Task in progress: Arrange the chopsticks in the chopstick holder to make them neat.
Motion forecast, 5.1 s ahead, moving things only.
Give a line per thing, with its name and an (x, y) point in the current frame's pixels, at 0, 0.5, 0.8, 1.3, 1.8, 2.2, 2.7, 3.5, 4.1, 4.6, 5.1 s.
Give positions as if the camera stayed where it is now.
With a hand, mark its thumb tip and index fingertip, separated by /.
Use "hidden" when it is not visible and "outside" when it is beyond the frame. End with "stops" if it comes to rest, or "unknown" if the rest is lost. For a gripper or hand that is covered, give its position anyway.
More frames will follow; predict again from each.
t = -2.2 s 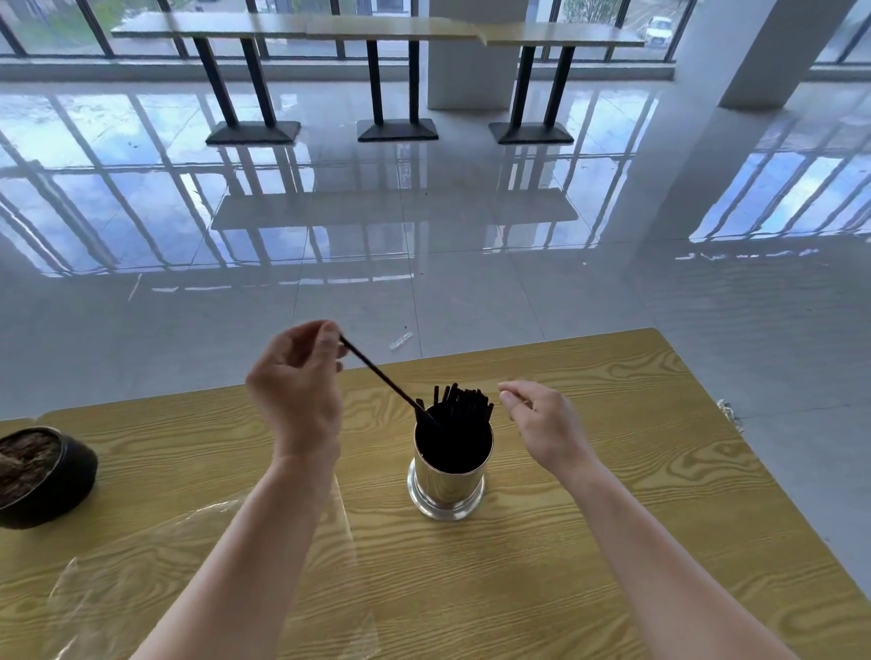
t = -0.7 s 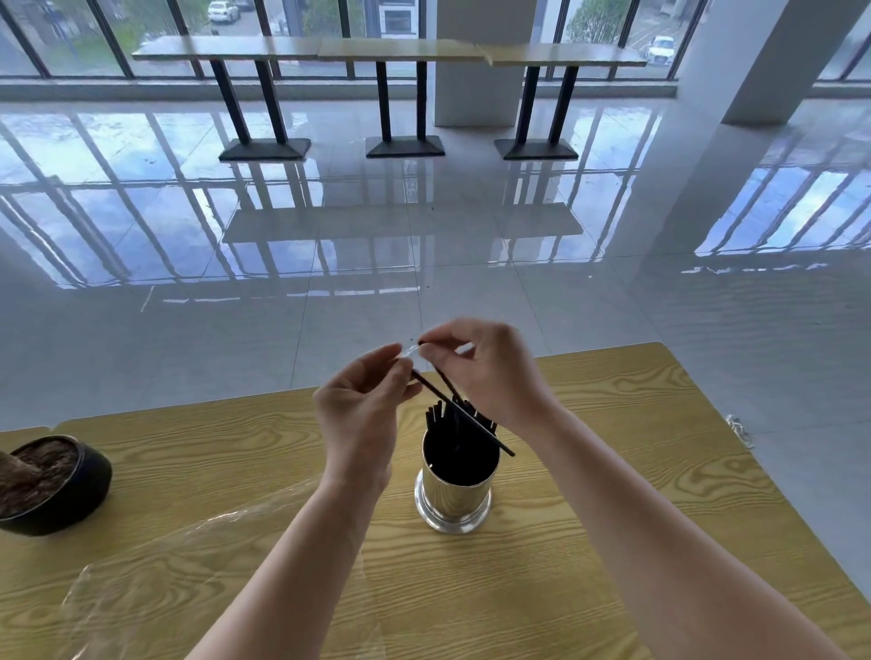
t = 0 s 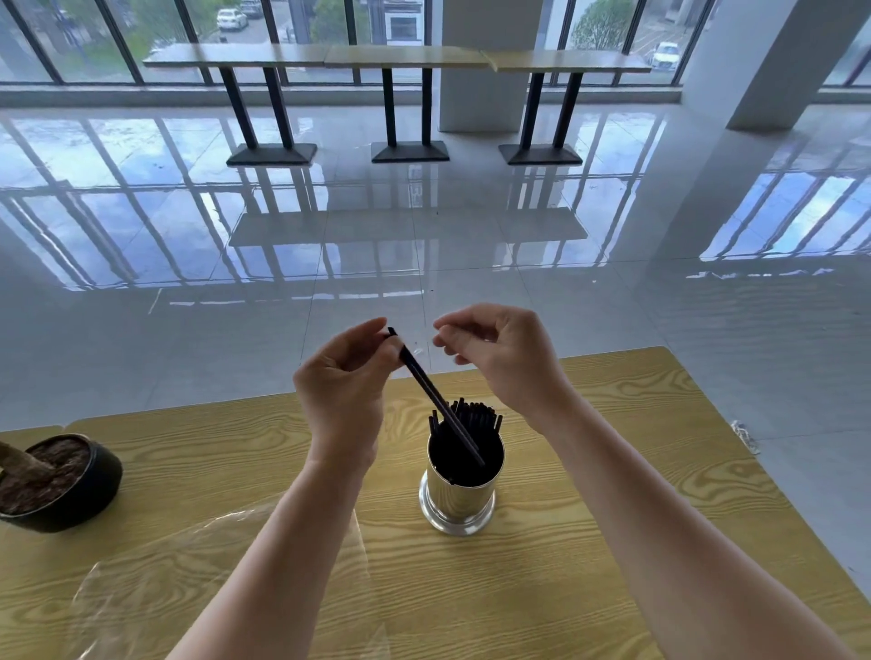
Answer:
black chopstick: (437, 401) (413, 393) (459, 392) (514, 428) hidden hidden hidden hidden hidden hidden hidden
black chopstick: (437, 395) (414, 386) (459, 388) (518, 427) hidden hidden hidden hidden hidden hidden hidden
left hand: (395, 345)/(383, 325) (340, 371)/(329, 364) (390, 408)/(382, 402) (468, 472)/(462, 452) (454, 430)/(458, 410) (451, 429)/(433, 405) (469, 434)/(434, 395) (462, 425)/(459, 426) (452, 429)/(444, 412) (446, 428)/(445, 419) (443, 429)/(442, 423)
right hand: (446, 333)/(436, 324) (483, 397)/(473, 397) (530, 373)/(532, 367) (530, 390)/(526, 390) (489, 424)/(484, 405) (486, 422)/(491, 399) (478, 421)/(480, 390) (469, 421)/(466, 393) (452, 404)/(445, 390) (440, 403)/(439, 402) (449, 406)/(447, 404)

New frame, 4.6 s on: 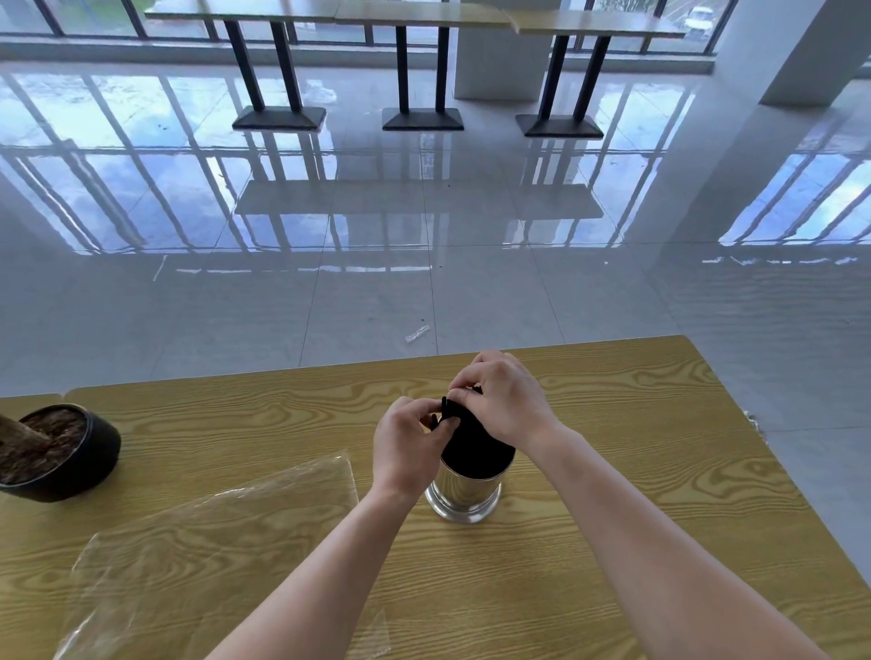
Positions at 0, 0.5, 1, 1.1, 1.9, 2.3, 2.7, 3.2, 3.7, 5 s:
black chopstick: hidden hidden (492, 353) (497, 348) (445, 396) (446, 399) (457, 389) (436, 365) (498, 370) hidden
black chopstick: hidden hidden hidden hidden hidden (483, 388) (498, 319) (448, 359) (505, 370) hidden
bunch of black chopsticks: (464, 419) (465, 418) (471, 413) (472, 414) (479, 420) (484, 425) (484, 425) (484, 425) (484, 425) (473, 413)
left hand: (455, 416)/(454, 406) (451, 416)/(451, 410) (454, 409)/(429, 379) (441, 401)/(424, 389) (456, 397)/(463, 405) (459, 400)/(462, 401) (455, 370)/(458, 387) (440, 353)/(450, 358) (497, 390)/(500, 388) (454, 411)/(450, 392)
right hand: (449, 389)/(448, 388) (459, 393)/(457, 391) (528, 305)/(529, 297) (553, 306)/(554, 294) (485, 384)/(480, 382) (486, 364)/(483, 371) (517, 334)/(508, 339) (477, 432)/(473, 415) (495, 370)/(495, 347) (479, 408)/(480, 372)

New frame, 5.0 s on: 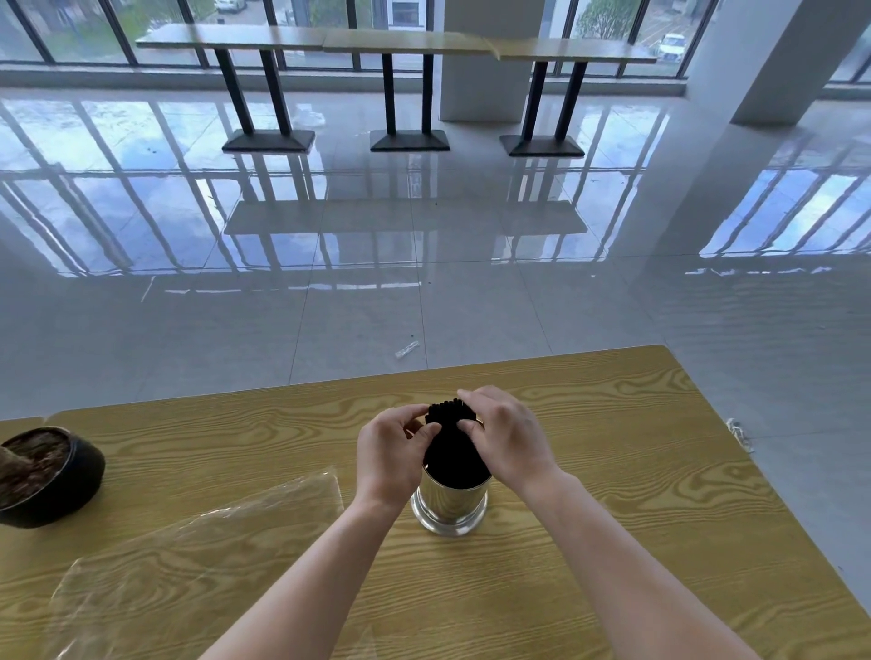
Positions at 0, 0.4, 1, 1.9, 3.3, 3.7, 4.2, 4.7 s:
left hand: (436, 423)/(433, 405) (441, 426)/(444, 410) (437, 425)/(444, 421) (434, 419)/(439, 409) (439, 429)/(428, 385) (432, 433)/(422, 426) (430, 429)/(423, 416) (433, 422)/(440, 425)
right hand: (461, 420)/(461, 384) (452, 418)/(440, 395) (455, 417)/(454, 404) (445, 415)/(449, 405) (457, 422)/(462, 379) (461, 422)/(470, 397) (464, 419)/(468, 405) (464, 420)/(467, 418)

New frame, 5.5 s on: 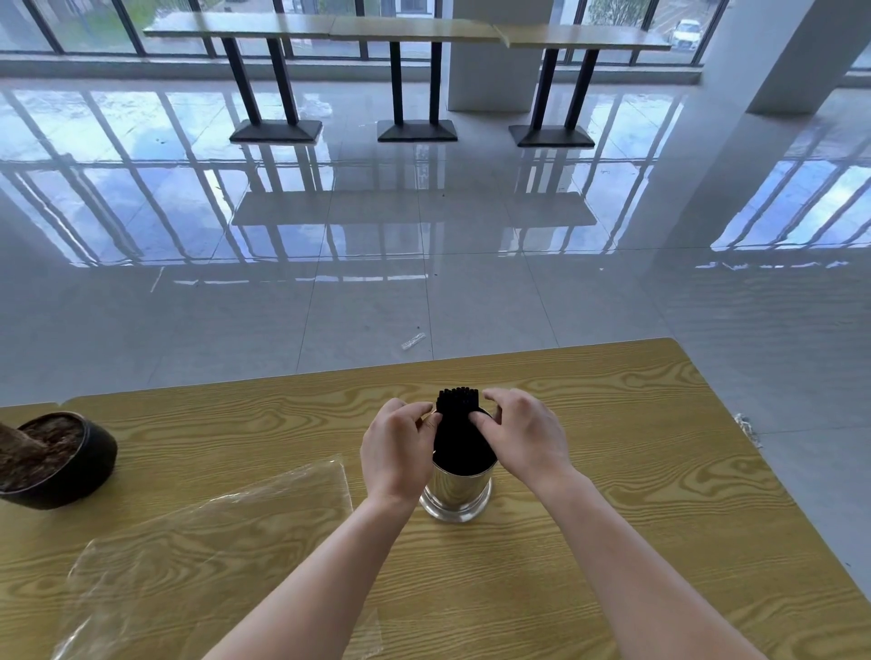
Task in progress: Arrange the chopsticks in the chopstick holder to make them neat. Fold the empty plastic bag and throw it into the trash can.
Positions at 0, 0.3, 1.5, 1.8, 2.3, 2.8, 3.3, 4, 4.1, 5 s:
clear plastic bag: (218, 572) (218, 572) (218, 572) (226, 611) (222, 623) (178, 653) outside outside outside outside
left hand: (436, 409)/(437, 406) (433, 409)/(430, 400) (120, 659)/(110, 631) outside outside outside outside outside outside outside
right hand: (471, 406)/(485, 381) (478, 405)/(488, 383) (341, 574)/(362, 552) (345, 589)/(375, 569) (352, 581)/(348, 587) (207, 613)/(204, 625) outside outside/(209, 659) outside/(194, 650) outside

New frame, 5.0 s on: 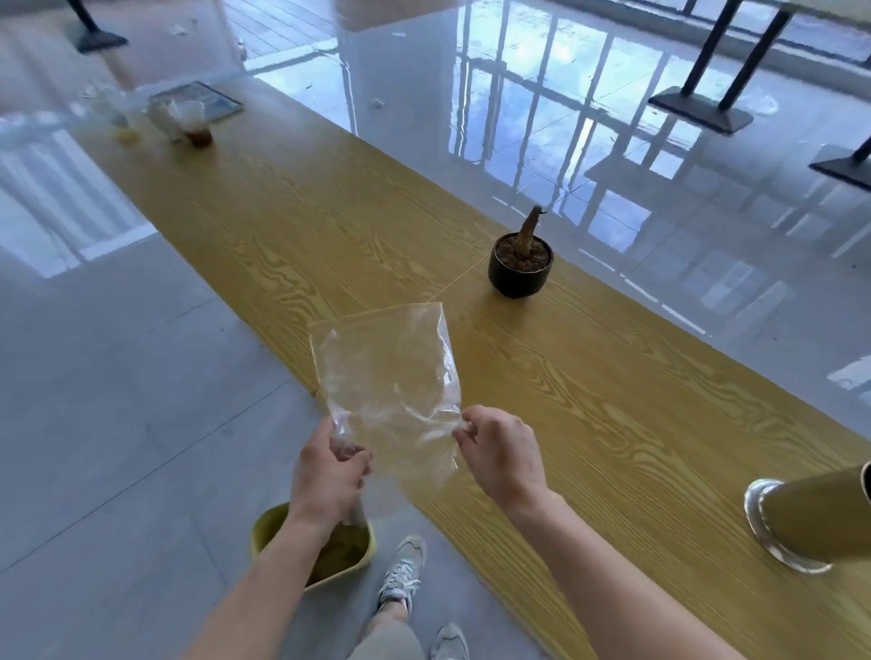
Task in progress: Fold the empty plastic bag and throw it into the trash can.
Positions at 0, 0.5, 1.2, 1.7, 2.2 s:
clear plastic bag: (389, 404) (221, 492) (272, 521) (320, 535) (313, 538)
left hand: (364, 453)/(355, 415) (203, 550)/(189, 509) (263, 568)/(257, 557) (293, 560)/(295, 554) (295, 555)/(287, 529)
right hand: (459, 424)/(464, 424) (295, 491)/(299, 474) (318, 519)/(321, 518) (354, 542)/(344, 535) (331, 527)/(328, 523)

